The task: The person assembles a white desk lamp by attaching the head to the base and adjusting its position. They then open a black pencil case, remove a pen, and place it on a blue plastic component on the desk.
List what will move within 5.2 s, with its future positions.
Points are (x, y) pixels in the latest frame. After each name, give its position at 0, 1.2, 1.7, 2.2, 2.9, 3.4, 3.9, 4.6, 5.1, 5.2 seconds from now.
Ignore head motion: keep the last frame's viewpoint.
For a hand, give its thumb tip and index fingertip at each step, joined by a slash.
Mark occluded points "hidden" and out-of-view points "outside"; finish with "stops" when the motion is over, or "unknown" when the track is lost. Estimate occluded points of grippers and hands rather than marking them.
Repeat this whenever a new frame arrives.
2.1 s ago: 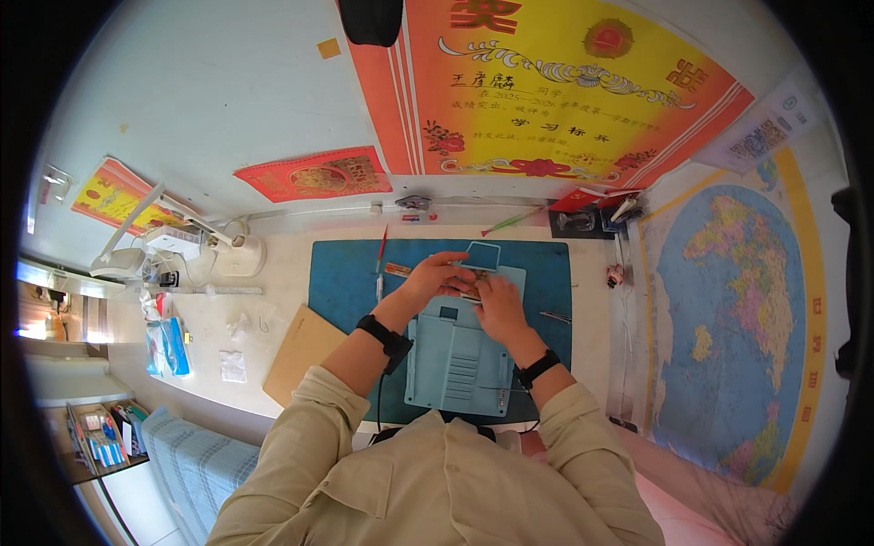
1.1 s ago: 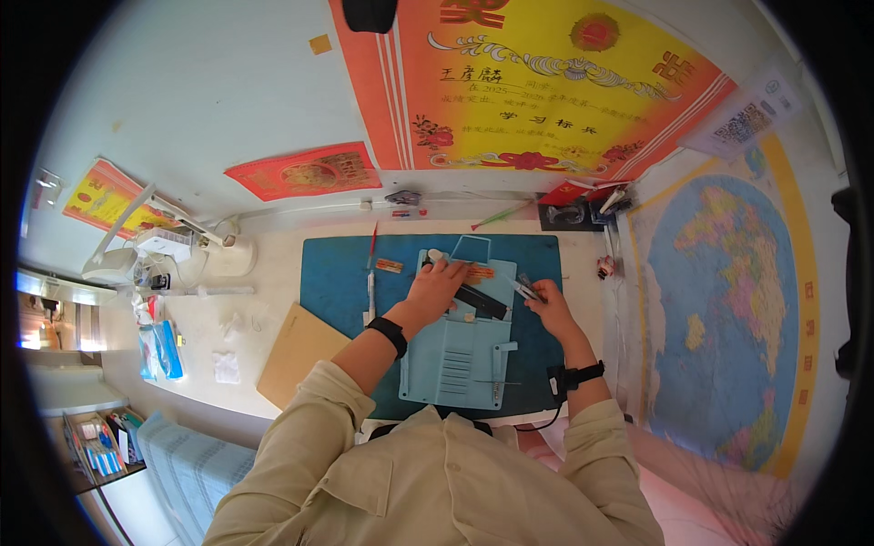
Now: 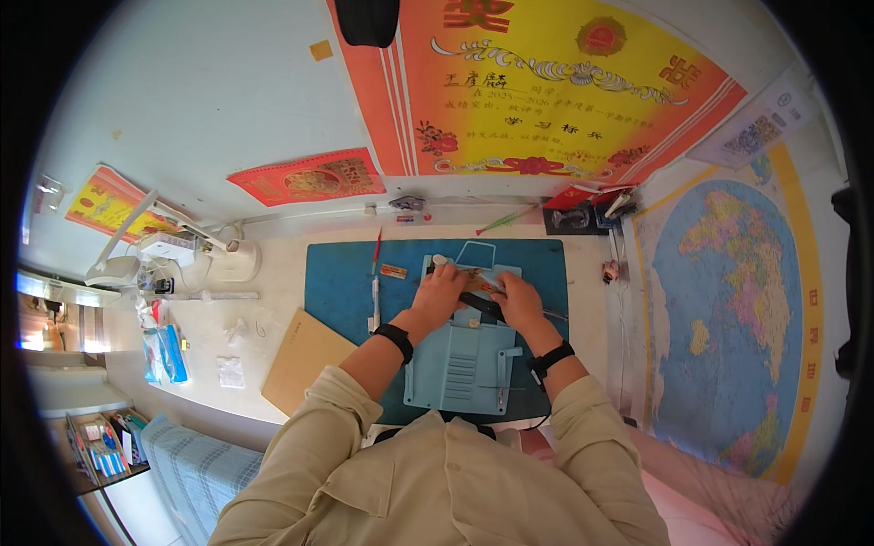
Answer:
black pencil case with yellow stripe: hidden hidden hidden hidden (146, 330) (146, 330) (155, 314) (141, 377) (331, 370) (338, 367)
black ruler: (481, 303) (477, 313) (447, 276) (411, 314) (367, 315) (305, 341) (285, 374) (258, 419) (319, 373) (330, 366)
bunch of blue and gray pens: (489, 285) (482, 298) (518, 277) (404, 319) (372, 327) hidden hidden (272, 429) (342, 391) (351, 382)
small brown-orange packet: (475, 280) hidden (423, 299) (354, 368) (337, 387) hidden hidden (200, 466) (285, 433) (299, 419)
left hand: (461, 308)/(465, 276) (458, 313)/(458, 303) (430, 297)/(437, 293) (400, 353)/(397, 355) (210, 361)/(218, 356) (153, 355)/(148, 353) (159, 334)/(159, 335) (140, 411)/(129, 398) (321, 404)/(310, 401) (328, 396)/(317, 394)
right hand: (492, 295)/(500, 284) (488, 313)/(497, 306) (509, 295)/(515, 308) (409, 337)/(396, 345) (378, 336)/(378, 337) (308, 364)/(308, 352) (255, 381)/(257, 385) (266, 448)/(267, 439) (329, 399)/(333, 375) (341, 390)/(345, 370)

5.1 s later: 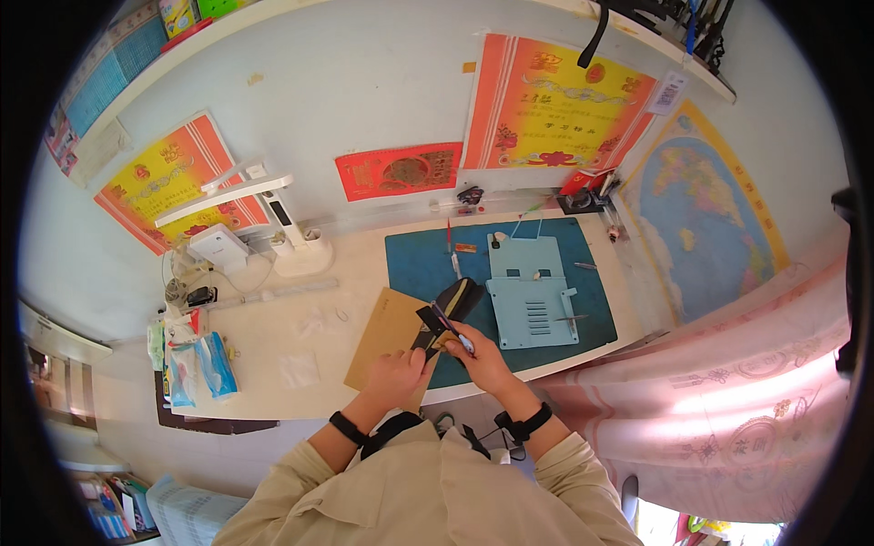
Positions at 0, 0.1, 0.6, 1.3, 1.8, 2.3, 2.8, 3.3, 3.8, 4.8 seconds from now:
black pencil case with yellow stripe: (448, 311) (448, 314) (445, 336) (440, 340) (440, 343) (422, 345) (415, 344) (418, 344) (415, 347) (412, 350)
bunch of blue and gray pens: (456, 333) (457, 331) (474, 338) (441, 339) hidden hidden hidden hidden hidden hidden
small brown-orange packet: (447, 340) (449, 337) (464, 347) hidden hidden hidden hidden hidden hidden hidden
small orange lead case: (466, 247) (466, 247) (466, 247) (466, 247) (466, 247) (464, 251) (443, 294) (418, 346) (416, 348) (411, 352)
white pen: (456, 266) (456, 266) (456, 266) (456, 266) (456, 266) (456, 266) (454, 263) (449, 240) (403, 343) (406, 339)
red pen: (449, 233) (449, 233) (449, 233) (449, 233) (449, 233) (449, 233) (449, 233) (449, 233) (449, 233) (451, 290)
left hand: (425, 365)/(416, 362) (427, 361)/(418, 359) (409, 353)/(404, 355) (401, 343)/(395, 340) (394, 351)/(390, 351) (366, 357)/(371, 358) (362, 360)/(368, 362) (367, 358)/(370, 359) (367, 358)/(369, 361) (360, 364)/(364, 362)
right hand: (445, 344)/(445, 322) (449, 341)/(449, 322) (465, 349)/(462, 342) (451, 336)/(438, 333) (449, 344)/(435, 330) (470, 260)/(467, 248) (461, 281)/(466, 275) (461, 264)/(457, 245) (422, 338)/(407, 338) (456, 300)/(461, 295)

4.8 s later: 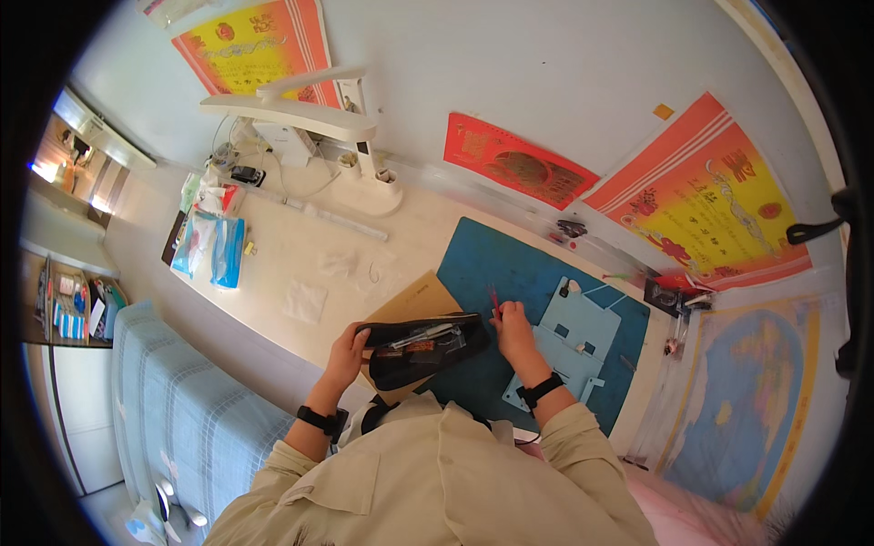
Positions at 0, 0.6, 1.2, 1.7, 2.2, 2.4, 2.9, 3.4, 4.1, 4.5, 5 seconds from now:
black pencil case with yellow stripe: (422, 349) (413, 345) (417, 335) (442, 328) (452, 331) (453, 335) (436, 330) (449, 328) (442, 325) (439, 328) (447, 326)
red pen: (496, 306) (417, 341) (425, 326) (450, 319) (458, 324) (457, 329) hidden hidden hidden hidden hidden
small metal compass: (627, 363) (627, 363) (621, 361) (616, 360) (560, 329) (527, 296) (473, 322) hidden hidden hidden hidden
green pen with pink tip: (619, 276) (619, 276) (619, 276) (619, 276) (619, 276) (619, 276) (619, 276) (619, 276) (619, 276) (604, 278) (524, 315)
left hand: (366, 330)/(371, 327) (369, 322)/(373, 323) (364, 309)/(370, 308) (390, 309)/(389, 310) (403, 317)/(403, 314) (401, 321)/(403, 318) (388, 312)/(392, 316) (433, 364)/(426, 334) (409, 356)/(403, 322) (409, 361)/(399, 332) (413, 355)/(406, 324)
right hand: (494, 317)/(502, 315) (447, 347)/(444, 341) (613, 364)/(618, 352) (614, 371)/(616, 366) (560, 332)/(564, 325) (527, 300)/(530, 294) (480, 327)/(477, 318) (474, 319)/(471, 312) (620, 302)/(623, 289) (608, 281)/(607, 273) (537, 332)/(532, 319)

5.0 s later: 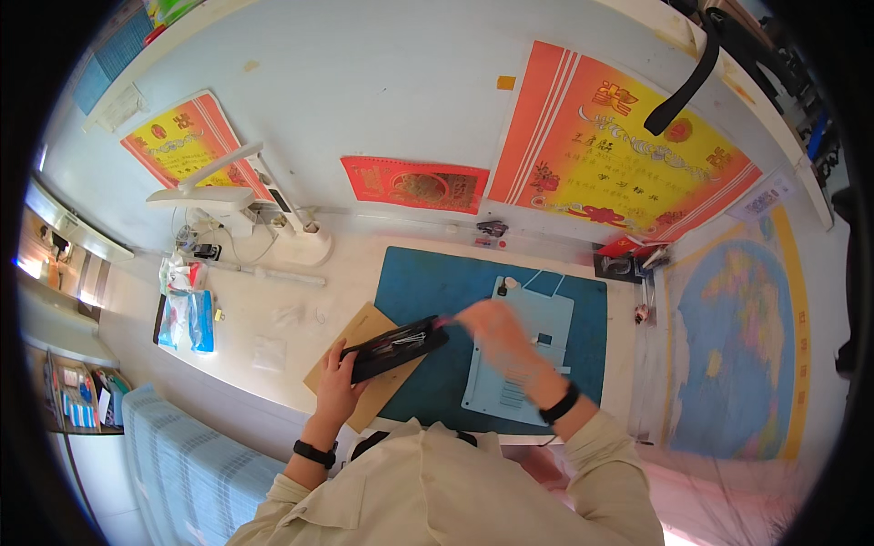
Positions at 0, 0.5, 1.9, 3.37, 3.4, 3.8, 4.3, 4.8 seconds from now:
black pencil case with yellow stripe: (393, 349) (394, 352) (398, 346) (402, 347) (402, 347) (383, 343) (392, 330) (407, 349)
green pen with pink tip: (452, 321) (385, 346) (402, 339) (400, 338) (400, 338) hidden hidden hidden
small black and white correction tape: (505, 287) (505, 287) (501, 287) (403, 342) (403, 342) (398, 335) (400, 312) hidden
left hand: (368, 382)/(354, 354) (367, 385)/(357, 353) (368, 382)/(358, 346) (368, 383)/(359, 353) (367, 382)/(359, 352) (358, 366)/(354, 347) (346, 335)/(348, 335) (359, 380)/(360, 375)
right hand: (471, 334)/(464, 323) (407, 359)/(396, 349) (496, 293)/(500, 285) (464, 247)/(461, 242) (466, 247)/(463, 244) (412, 329)/(404, 322) (435, 321)/(430, 310) (455, 333)/(460, 320)

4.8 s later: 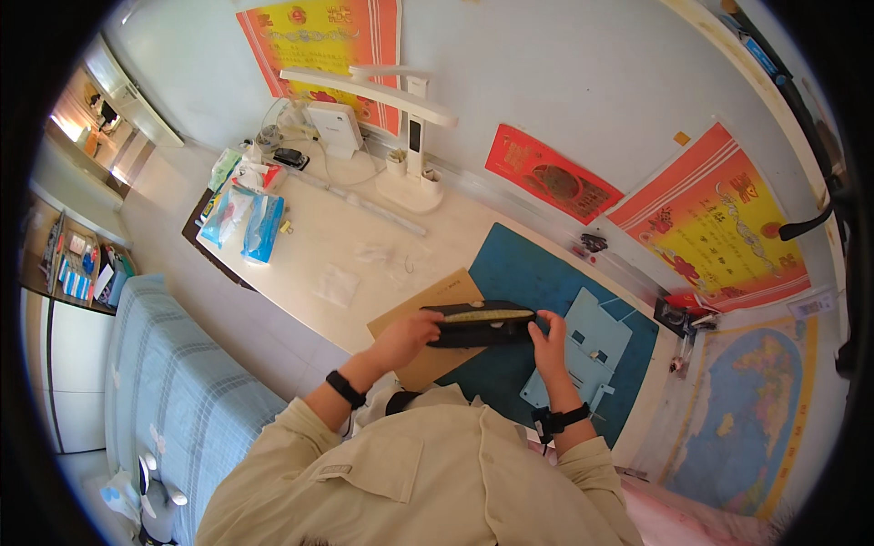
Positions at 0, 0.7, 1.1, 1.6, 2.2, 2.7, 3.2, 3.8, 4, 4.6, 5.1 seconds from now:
black pencil case with yellow stripe: (478, 325) (477, 340) (476, 340) (480, 332) (453, 327) (461, 331) (462, 321) (466, 326) (466, 326) (466, 329) (472, 330)
small black and white correction tape: hidden hidden (493, 347) hidden hidden hidden (496, 326) hidden hidden hidden hidden
crumpled white wipe: (373, 253) (373, 253) (373, 253) (373, 253) (373, 253) (373, 253) (373, 253) (417, 287) (432, 299) (478, 333) (459, 309)
left hand: (430, 341)/(433, 336) (423, 357)/(413, 329) (425, 333)/(428, 322) (428, 327)/(443, 294) (470, 336)/(485, 325) (473, 326)/(485, 316) (459, 283)/(458, 275) (362, 268)/(363, 260) (375, 248)/(376, 243) (413, 320)/(408, 311) (419, 325)/(429, 323)
right hand: (530, 325)/(536, 314) (512, 357)/(528, 324) (514, 348)/(531, 320) (512, 347)/(520, 329) (516, 341)/(516, 334) (522, 325)/(521, 323) (518, 318)/(518, 314) (532, 349)/(537, 334) (533, 347)/(536, 335) (503, 335)/(491, 326) (454, 330)/(454, 308)

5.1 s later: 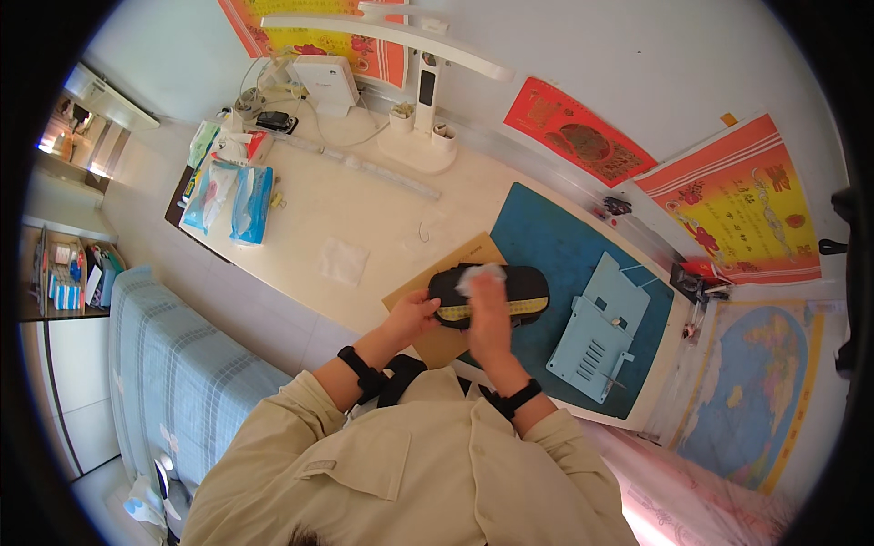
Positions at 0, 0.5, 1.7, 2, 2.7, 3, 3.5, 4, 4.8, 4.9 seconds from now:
green pen with pink tip: hidden (514, 356) (514, 356) (514, 356) (514, 356) (514, 356) (514, 356) (526, 343) (493, 296) (492, 297)
crumpled white wipe: (479, 277) (523, 273) (444, 266) (555, 274) (488, 284) (470, 302) (531, 280) hidden hidden hidden
left hand: (436, 297)/(446, 293) (433, 297)/(444, 296) (445, 296)/(449, 290) (440, 294)/(447, 290) (433, 289)/(441, 285) (433, 284)/(443, 280) (433, 281)/(440, 277) (427, 311)/(440, 285) (442, 263)/(441, 262) (442, 263)/(442, 262)
right hand: (476, 303)/(476, 278) (499, 305)/(519, 274) (455, 296)/(436, 276) (558, 290)/(552, 265) (489, 294)/(492, 288) (484, 318)/(476, 312) (536, 290)/(541, 291) (509, 343)/(519, 342) (511, 333)/(525, 328) (505, 336)/(518, 332)

